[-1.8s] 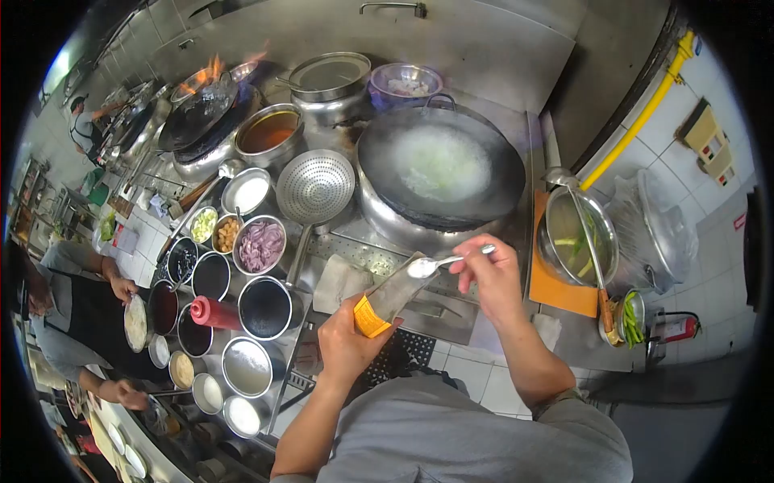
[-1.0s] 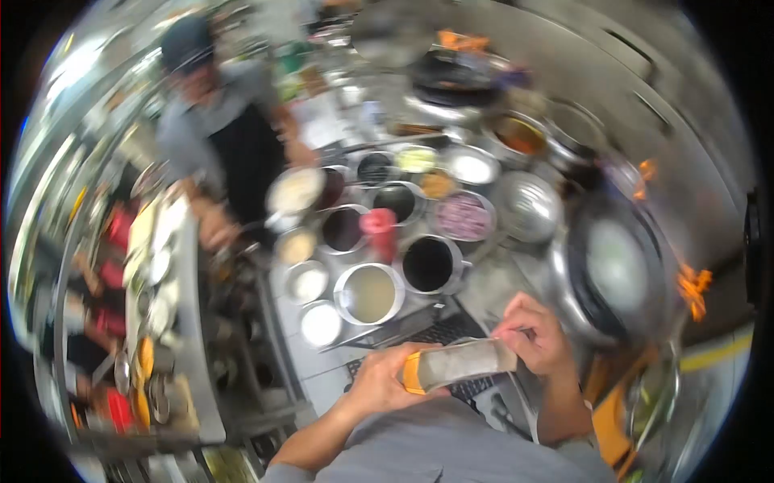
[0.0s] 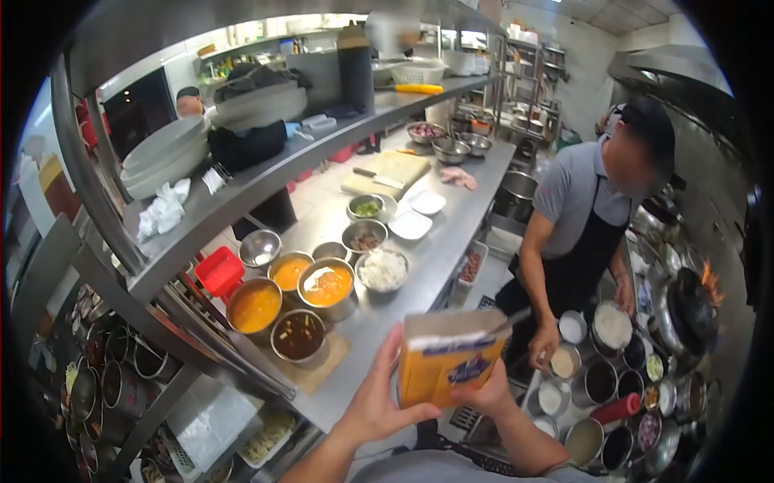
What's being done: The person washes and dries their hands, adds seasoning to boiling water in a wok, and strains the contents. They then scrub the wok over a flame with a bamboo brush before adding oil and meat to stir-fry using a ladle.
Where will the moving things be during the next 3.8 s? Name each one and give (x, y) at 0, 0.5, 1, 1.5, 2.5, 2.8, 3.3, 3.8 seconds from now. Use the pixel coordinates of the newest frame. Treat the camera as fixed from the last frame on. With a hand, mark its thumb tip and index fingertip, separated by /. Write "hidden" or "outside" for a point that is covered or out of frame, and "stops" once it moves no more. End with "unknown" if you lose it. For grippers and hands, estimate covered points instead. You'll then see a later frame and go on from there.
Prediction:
yellow seasoning box: (450, 360) (432, 67) (395, 71) (395, 71) (395, 71) (395, 71) (395, 71) hidden
left hand: (430, 393)/(407, 356) (304, 375)/(297, 400) (333, 340)/(283, 326) (347, 371)/(330, 365) (578, 468)/(604, 446) outside/(653, 476) unknown
right hand: (450, 394)/(461, 344) (422, 78)/(450, 75) (376, 187)/(374, 161) (343, 387)/(339, 379) (557, 471)/(558, 467) outside unknown

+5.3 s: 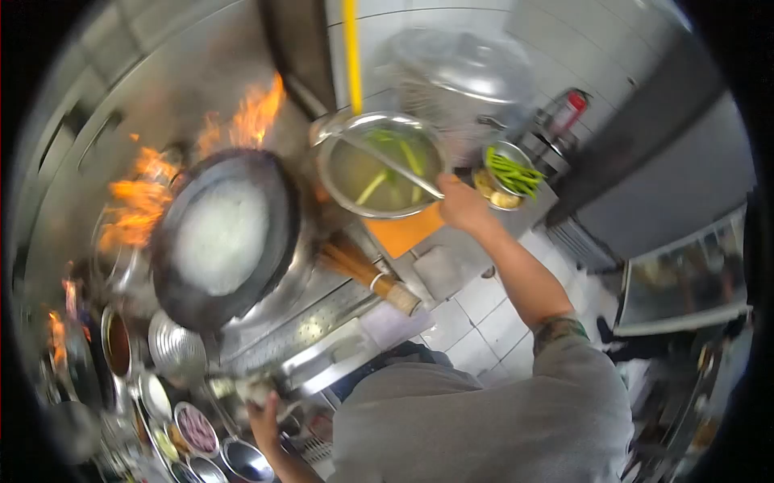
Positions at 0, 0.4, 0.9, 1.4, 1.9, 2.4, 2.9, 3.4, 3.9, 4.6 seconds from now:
long metal ladle with wooden handle: (393, 165) (323, 198) (251, 221) (279, 209) (247, 167) (175, 204) (94, 272) (82, 177) (107, 232) (111, 305)
grey folded cloth: (256, 391) (257, 391) (265, 358) (268, 310) (268, 345) (259, 394) (240, 414) (222, 360) (239, 320) (265, 390)
black wok: (225, 239) (225, 239) (225, 239) (225, 239) (226, 252) (215, 291) (184, 306) (180, 251) (210, 245) (209, 247)
left hand: (272, 394)/(250, 391) (269, 396)/(258, 397) (232, 361)/(249, 347) (225, 296)/(258, 290) (249, 338)/(260, 324) (234, 396)/(250, 381) (211, 419)/(222, 398) (197, 368)/(210, 344) (219, 315)/(235, 311) (270, 393)/(257, 393)
right hand: (449, 203)/(446, 186) (406, 265)/(394, 230) (298, 263)/(286, 233) (361, 269)/(342, 236) (315, 213)/(298, 180) (221, 210)/(197, 186) (97, 268)/(88, 265) (86, 172)/(82, 154) (122, 246)/(124, 244) (99, 308)/(100, 304)

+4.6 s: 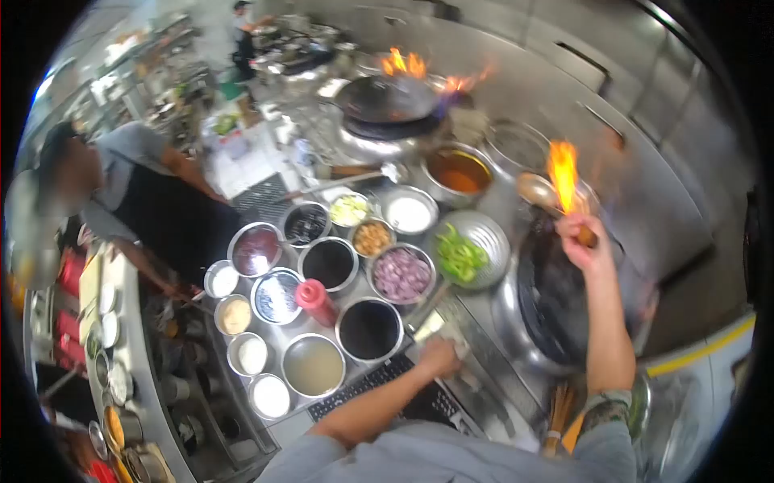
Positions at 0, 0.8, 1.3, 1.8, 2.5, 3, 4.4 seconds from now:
long metal ladle with wooden handle: (559, 210) (523, 288) (550, 169) (561, 169) (603, 297) (616, 380) (640, 413)
grey folded cloth: (450, 350) (451, 346) (439, 337) (450, 346) (444, 342) stops
bamboo wok brush: (558, 419) (558, 419) (558, 419) (558, 419) (558, 419) (558, 419) (586, 427)
left hand: (463, 364)/(451, 345) (462, 362)/(447, 343) (461, 354)/(449, 341) (465, 356)/(449, 340) (488, 377)/(486, 369) (531, 367)/(521, 370) (577, 361)/(572, 354)
right hand: (583, 216)/(577, 212) (535, 332)/(533, 322) (550, 184)/(551, 187) (581, 159)/(582, 164) (622, 321)/(622, 324) (623, 432)/(619, 416) (572, 455)/(578, 447)

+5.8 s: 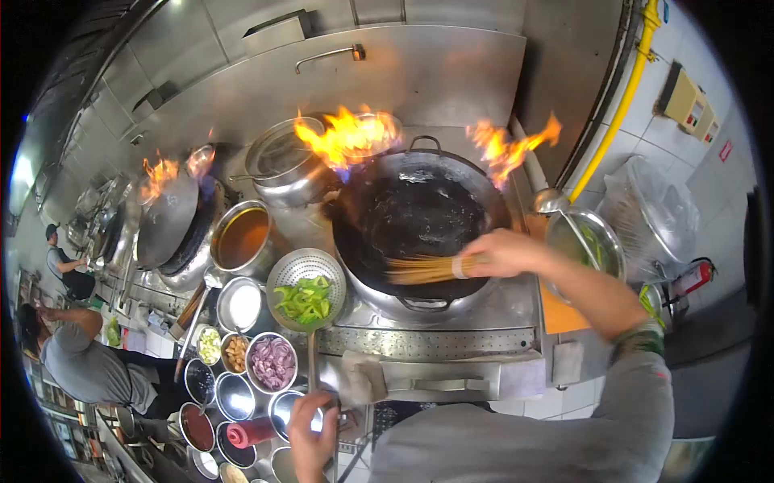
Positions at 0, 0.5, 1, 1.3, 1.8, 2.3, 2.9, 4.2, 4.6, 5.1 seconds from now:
bamboo wok brush: (438, 268) (425, 209) (433, 220) (428, 211) (467, 223) (469, 226) (484, 133) (289, 212) (332, 146) (342, 138)
left hand: (337, 412)/(329, 398) (397, 331)/(394, 316) (454, 261)/(475, 255) (453, 263)/(473, 249) (455, 254)/(454, 245) (459, 252)/(461, 256) (329, 379)/(331, 384) (321, 241)/(317, 230) (292, 379)/(278, 361) (283, 400)/(279, 390)
right hand: (467, 267)/(463, 254) (458, 253)/(474, 221) (472, 301)/(501, 256) (467, 300)/(503, 252) (510, 272)/(488, 268) (504, 281)/(493, 274) (497, 159)/(500, 146) (343, 269)/(346, 237) (342, 164)/(351, 158) (375, 139)/(364, 149)

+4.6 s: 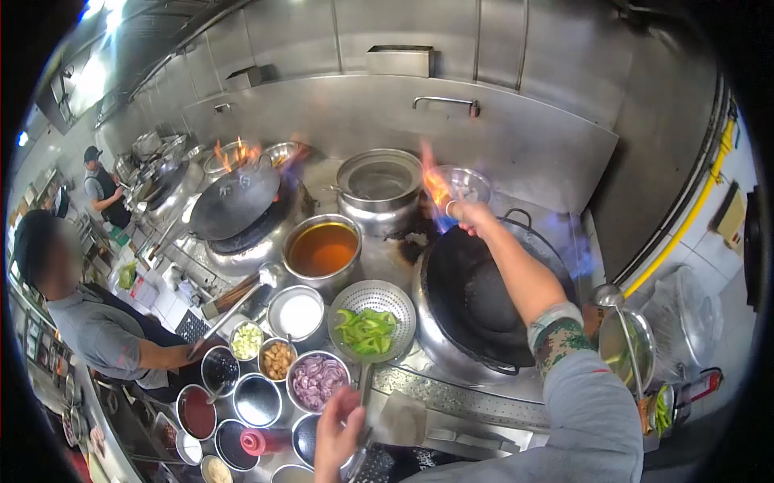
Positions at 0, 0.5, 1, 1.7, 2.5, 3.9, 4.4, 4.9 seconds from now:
bamboo wok brush: (441, 193) (456, 189) (564, 233) (577, 266) (584, 271) (581, 311) (576, 323) (584, 320)
left hand: (360, 409)/(346, 387) (342, 427)/(340, 416) (551, 315)/(539, 282) (570, 296)/(573, 286) (578, 317)/(577, 311) (558, 297)/(560, 290) (559, 312)/(560, 316) (562, 305)/(556, 300)
right hand: (453, 214)/(459, 211) (491, 202)/(477, 208) (538, 326)/(559, 287) (557, 361)/(594, 317) (560, 361)/(604, 322) (553, 401)/(578, 351) stops

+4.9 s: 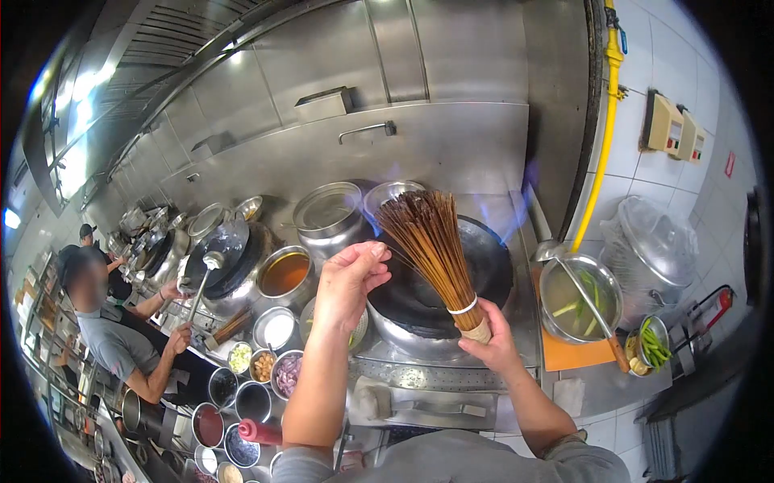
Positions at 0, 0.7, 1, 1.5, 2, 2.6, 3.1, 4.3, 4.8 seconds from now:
bamboo wok brush: (435, 261) (435, 263) (438, 268) (425, 272) (406, 259) (419, 261) (408, 261) (391, 263) (377, 273)
left hand: (377, 248)/(382, 247) (404, 271)/(404, 259) (438, 306)/(424, 276) (439, 301)/(447, 297) (430, 303)/(415, 296) (436, 309)/(415, 299) (424, 305)/(405, 298) (412, 306)/(395, 296) (395, 313)/(390, 298)
right hand: (459, 344)/(472, 299) (461, 341)/(461, 303) (466, 335)/(452, 307) (451, 338)/(430, 307) (466, 267)/(467, 252) (462, 229)/(463, 217) (469, 281)/(477, 280) (426, 305)/(429, 311) (430, 283)/(436, 285)

